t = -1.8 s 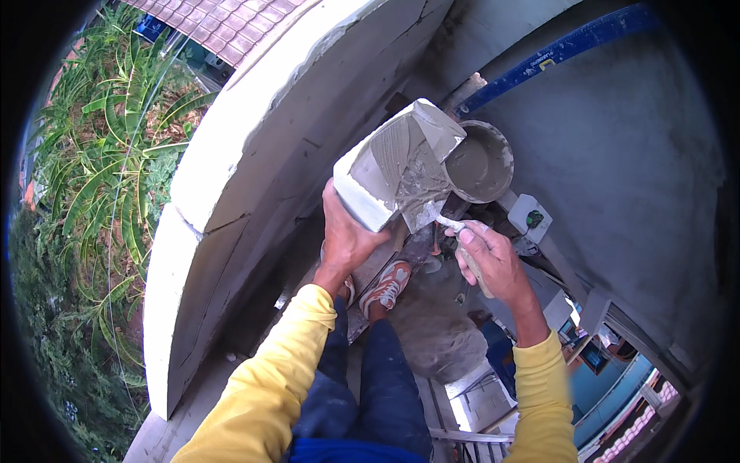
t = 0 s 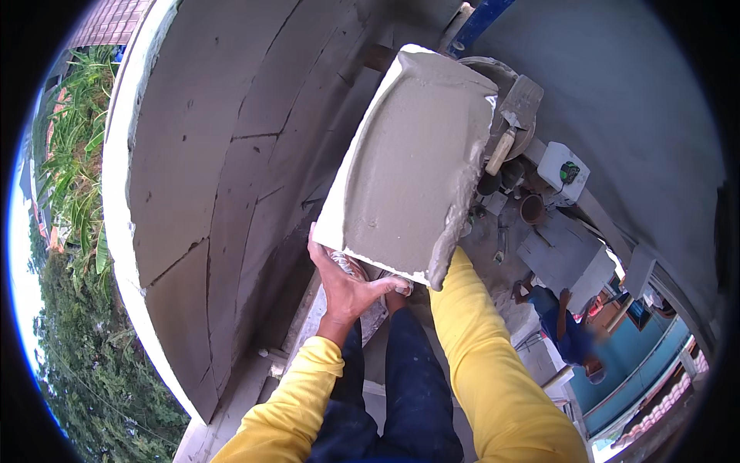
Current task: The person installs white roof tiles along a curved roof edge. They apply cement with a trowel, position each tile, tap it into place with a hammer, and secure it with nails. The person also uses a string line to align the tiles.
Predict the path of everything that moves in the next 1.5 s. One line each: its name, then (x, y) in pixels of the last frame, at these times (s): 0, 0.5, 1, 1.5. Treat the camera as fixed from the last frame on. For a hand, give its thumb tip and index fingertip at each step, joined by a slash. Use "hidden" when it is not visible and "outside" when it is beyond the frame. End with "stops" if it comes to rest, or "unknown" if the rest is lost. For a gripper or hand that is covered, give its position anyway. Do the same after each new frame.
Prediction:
white concrete block: (410, 168) (465, 197) (441, 292) (423, 380)
left hand: (403, 279)/(323, 226) (416, 274)/(370, 225) outside/(290, 406) outside
right hand: (436, 152)/(407, 148) (455, 183)/(432, 178) (457, 280)/(435, 261) (340, 290)/(338, 245)

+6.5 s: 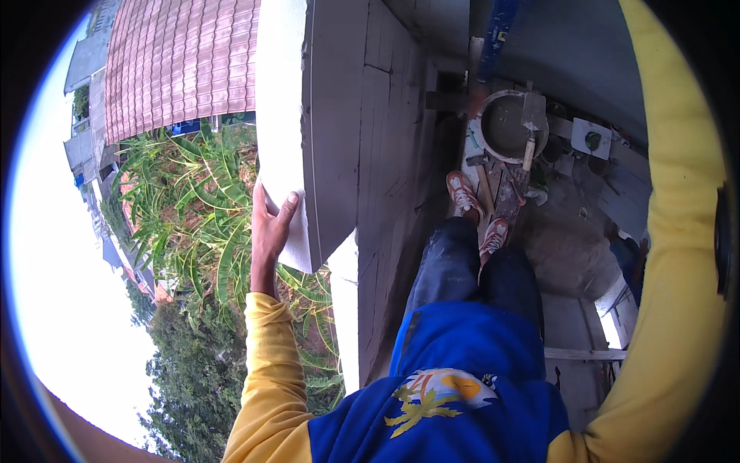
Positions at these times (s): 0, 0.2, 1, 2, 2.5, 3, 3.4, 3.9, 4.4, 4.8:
white concrete block: (303, 122) (291, 139) (294, 179) (307, 158) (310, 158) (303, 150) (301, 162) (299, 167) (300, 153) (308, 143)
small sledgehammer with wooden handle: (482, 176) (482, 176) (484, 173) (346, 271) (343, 285) (350, 283) (333, 287) (335, 274) (346, 285) (345, 300)
left hand: (297, 194)/(266, 172) (278, 216)/(247, 200) (244, 198)/(232, 183) (307, 178)/(267, 156) (307, 181)/(272, 158) (314, 204)/(265, 170) (327, 216)/(281, 181) (327, 215)/(280, 182) (318, 201)/(280, 171) (320, 208)/(285, 190)

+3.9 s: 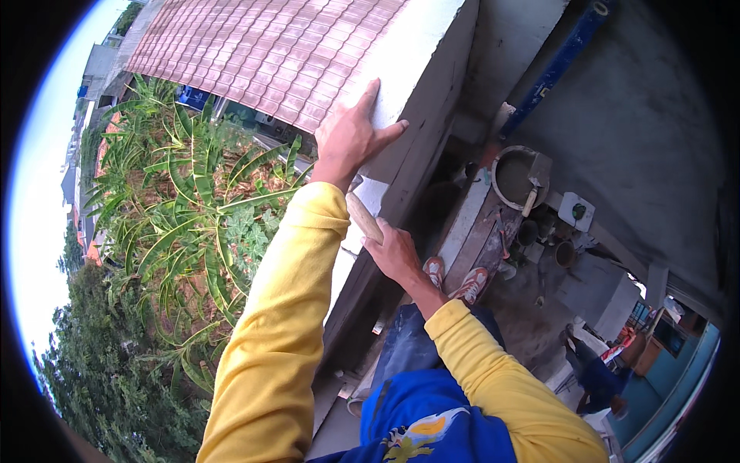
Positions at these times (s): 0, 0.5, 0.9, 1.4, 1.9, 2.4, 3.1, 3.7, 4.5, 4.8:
small sledgehammer with wooden handle: (361, 212) (372, 225) (362, 245) (378, 239) (397, 254) (394, 219) (491, 164) (479, 79) (486, 136) (398, 253)
left hand: (405, 127)/(372, 83) (403, 112)/(369, 81) (398, 121)/(356, 104) (393, 121)/(351, 99) (412, 129)/(351, 91) (405, 126)/(362, 88) (398, 133)/(369, 83) (394, 145)/(361, 94) (396, 141)/(364, 87) (396, 136)/(364, 86)
right hand: (364, 240)/(376, 223) (382, 252)/(395, 234) (381, 268)/(388, 243) (390, 267)/(402, 245) (407, 283)/(417, 254) (415, 244)/(416, 216) (454, 176)/(455, 182) (455, 91)/(452, 105) (458, 163)/(468, 157) (410, 277)/(412, 252)

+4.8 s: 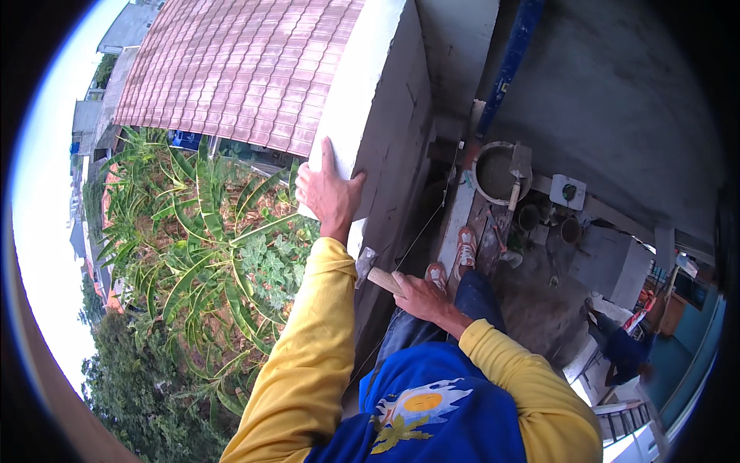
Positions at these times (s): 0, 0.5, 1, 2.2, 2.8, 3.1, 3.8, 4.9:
white concrete block: (370, 104) (372, 99) (372, 98) (269, 180) stops
small sledgehammer with wooden handle: (380, 278) (367, 254) (371, 258) (489, 307) (489, 249) (466, 224) (480, 220) (486, 212)
metal claw hammer: (496, 228) (496, 228) (496, 228) (496, 228) (496, 228) (496, 228) (496, 228) (491, 248)
nail with string line: hidden hidden hidden (365, 282) (391, 284) (414, 272) (356, 345) (459, 270)
left hand: (359, 178)/(321, 140) (364, 176)/(325, 138) (364, 177)/(325, 139) (340, 260)/(352, 253) (392, 291)/(399, 293) (410, 281)/(415, 283) (355, 344)/(361, 348) (460, 275)/(465, 277)
right hand: (398, 294)/(396, 272) (381, 271)/(382, 255) (382, 277)/(386, 259) (488, 316)/(470, 305) (485, 267)/(491, 260) (474, 238)/(479, 226) (479, 230)/(487, 224) (476, 261)/(470, 256)

